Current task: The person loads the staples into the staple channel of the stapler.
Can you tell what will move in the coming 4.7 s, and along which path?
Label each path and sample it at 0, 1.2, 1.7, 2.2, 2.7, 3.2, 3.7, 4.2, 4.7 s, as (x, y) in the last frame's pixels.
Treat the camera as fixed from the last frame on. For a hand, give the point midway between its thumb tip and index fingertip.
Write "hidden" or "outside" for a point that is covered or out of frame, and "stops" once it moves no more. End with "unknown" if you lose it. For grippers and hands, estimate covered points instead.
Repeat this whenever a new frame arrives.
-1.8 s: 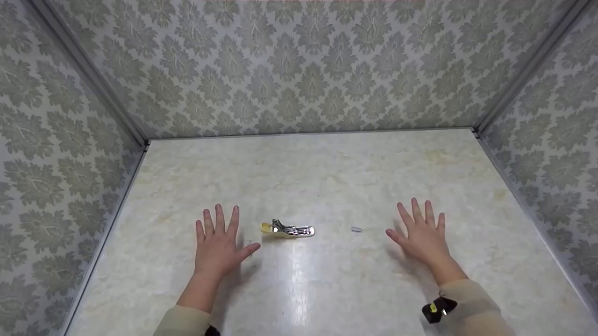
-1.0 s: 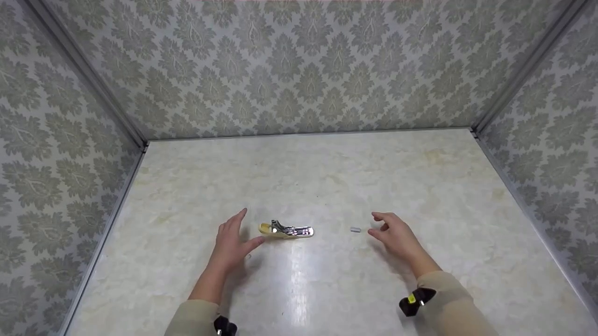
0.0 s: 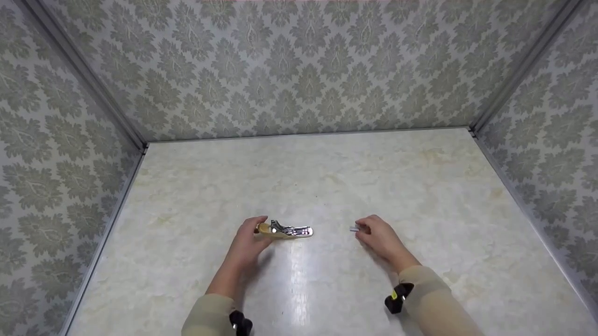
strip of silver staples: (354, 229) (350, 232) (342, 229) (319, 230) (307, 232) stops
right hand: (350, 226) (345, 230) (337, 229) (315, 229) (305, 231) stops

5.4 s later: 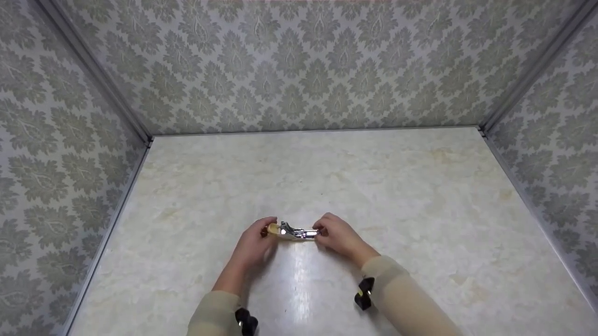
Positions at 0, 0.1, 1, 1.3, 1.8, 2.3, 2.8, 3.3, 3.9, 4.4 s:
small yellow and metal stapler: (293, 233) (293, 233) (294, 233) (295, 232) (296, 232) (299, 231) (301, 231) (303, 231) (306, 230) (309, 230)
left hand: (271, 223) (271, 224) (273, 228) (275, 225) (279, 223) (288, 221) (292, 222) (292, 221) (297, 220) (302, 222)

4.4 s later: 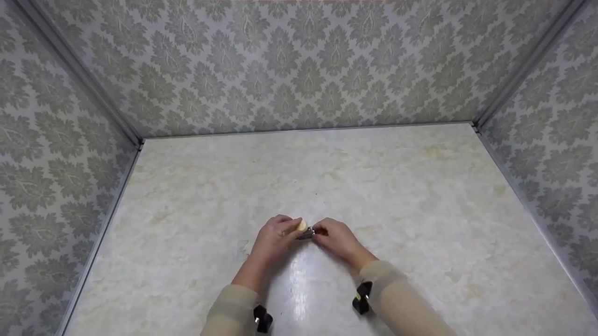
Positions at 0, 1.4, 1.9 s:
right hand: (306, 232) (313, 230) (321, 229)

